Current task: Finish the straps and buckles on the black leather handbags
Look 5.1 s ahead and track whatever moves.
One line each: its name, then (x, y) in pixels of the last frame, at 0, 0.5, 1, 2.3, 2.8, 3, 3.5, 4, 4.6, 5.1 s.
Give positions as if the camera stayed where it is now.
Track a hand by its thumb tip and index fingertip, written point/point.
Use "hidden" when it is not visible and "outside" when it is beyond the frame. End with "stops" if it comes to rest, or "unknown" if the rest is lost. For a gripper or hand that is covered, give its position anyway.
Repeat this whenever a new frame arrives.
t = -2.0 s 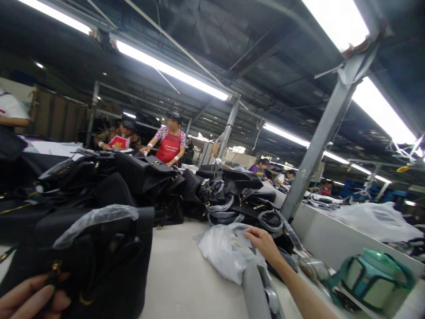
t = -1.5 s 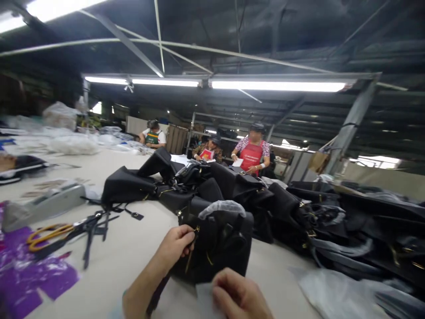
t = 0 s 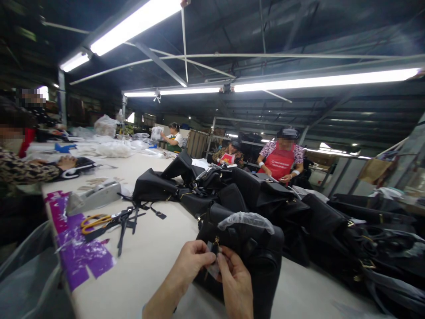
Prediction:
black leather handbag with wrapped handle: (242, 264) (243, 262) (244, 257) (243, 258) (244, 254) (244, 253) (245, 253) (246, 253) (243, 255) (243, 257)
small clear plastic wrap piece: (213, 262) (213, 260) (215, 255) (213, 258) (213, 254) (212, 254) (212, 256) (213, 256) (216, 246) (216, 249)
left hand: (214, 256)/(209, 259) (217, 254)/(209, 255) (219, 247)/(216, 251) (217, 244)/(215, 250) (218, 242)/(217, 247) (218, 242)/(217, 246) (215, 245)/(215, 251) (213, 242)/(216, 251) (212, 247)/(217, 256) (210, 257)/(218, 253)
right hand: (218, 252)/(217, 248) (219, 253)/(221, 246) (221, 250)/(225, 240) (221, 247)/(216, 247) (219, 245)/(216, 245) (219, 243)/(214, 244) (216, 241)/(214, 248) (217, 239)/(214, 246) (217, 243)/(216, 252) (218, 241)/(217, 254)

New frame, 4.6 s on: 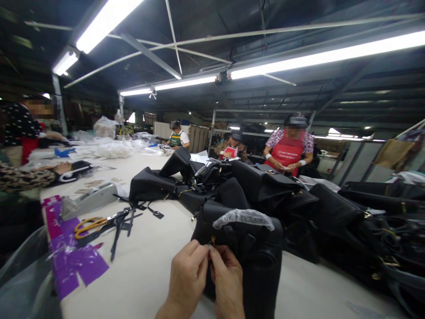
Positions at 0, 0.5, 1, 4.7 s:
small clear plastic wrap piece: (210, 249) (210, 253) (203, 264) (208, 257)
left hand: (204, 252)/(211, 261) (203, 262)/(212, 257) (197, 274)/(197, 278) (212, 255)/(209, 265)

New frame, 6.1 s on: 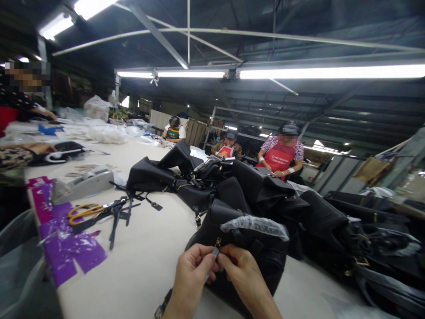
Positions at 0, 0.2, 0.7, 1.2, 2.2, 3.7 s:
left hand: (218, 254)/(216, 254) (219, 253)/(217, 255) (215, 256)/(219, 256) (213, 255)/(204, 249) (212, 259)/(216, 257) (213, 257)/(209, 255)
right hand: (218, 252)/(216, 265) (218, 251)/(213, 254) (216, 252)/(214, 259) (215, 251)/(214, 256) (216, 254)/(210, 255) (277, 251)/(274, 234)

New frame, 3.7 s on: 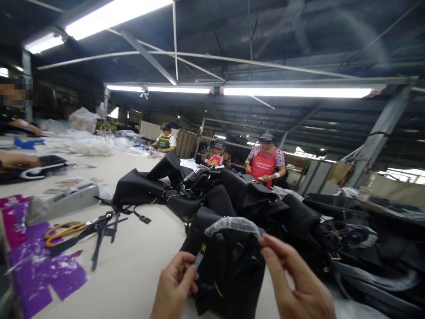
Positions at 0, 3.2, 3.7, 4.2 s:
black leather handbag with wrapped handle: (226, 261) hidden hidden (236, 261)
black leather hang tag with strap: (143, 219) (141, 222) (148, 260) (210, 213)
left hand: (198, 265)/(195, 265) (145, 233)/(154, 225) (145, 268)/(150, 263) (220, 221)/(208, 224)

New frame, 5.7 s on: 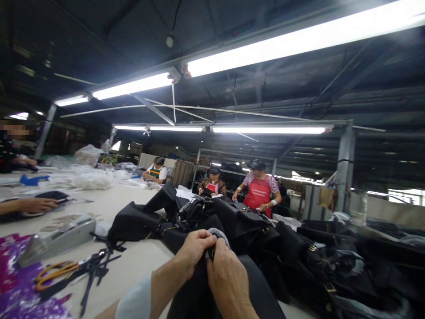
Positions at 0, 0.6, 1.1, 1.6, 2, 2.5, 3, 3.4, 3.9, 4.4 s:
black leather handbag with wrapped handle: (229, 285) (222, 285) (217, 283) (216, 286) (217, 286) (224, 298) outside outside outside (225, 300)
black leather hang tag with strap: (210, 251) (215, 247) (213, 247) (211, 247) (209, 247) (224, 257) (223, 267) (220, 269) (216, 264) (218, 269)
left hand: (221, 235)/(212, 244) (216, 241)/(211, 245) (203, 252)/(199, 264) (194, 267)/(194, 274) (210, 236)/(212, 241) (217, 236)/(222, 236) (215, 257)/(224, 257) (223, 291)/(223, 297) (223, 291)/(221, 290) (220, 290)/(219, 289)
right hand: (217, 258)/(213, 251) (220, 253)/(223, 251) (213, 249)/(222, 246) (211, 233)/(217, 235) (211, 232)/(219, 237) (223, 257)/(225, 256) (225, 251)/(223, 258) (222, 252)/(221, 260) (223, 275)/(223, 276) (228, 233)/(228, 248)

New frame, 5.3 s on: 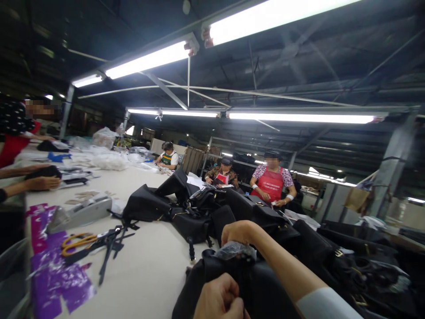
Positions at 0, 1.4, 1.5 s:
black leather handbag with wrapped handle: (232, 285) (254, 314) (253, 314)
left hand: (237, 308)/(238, 302) (250, 301)/(245, 297) (251, 302)/(244, 297)
right hand: (216, 245)/(219, 246) (257, 273)/(244, 285) (258, 274)/(245, 289)

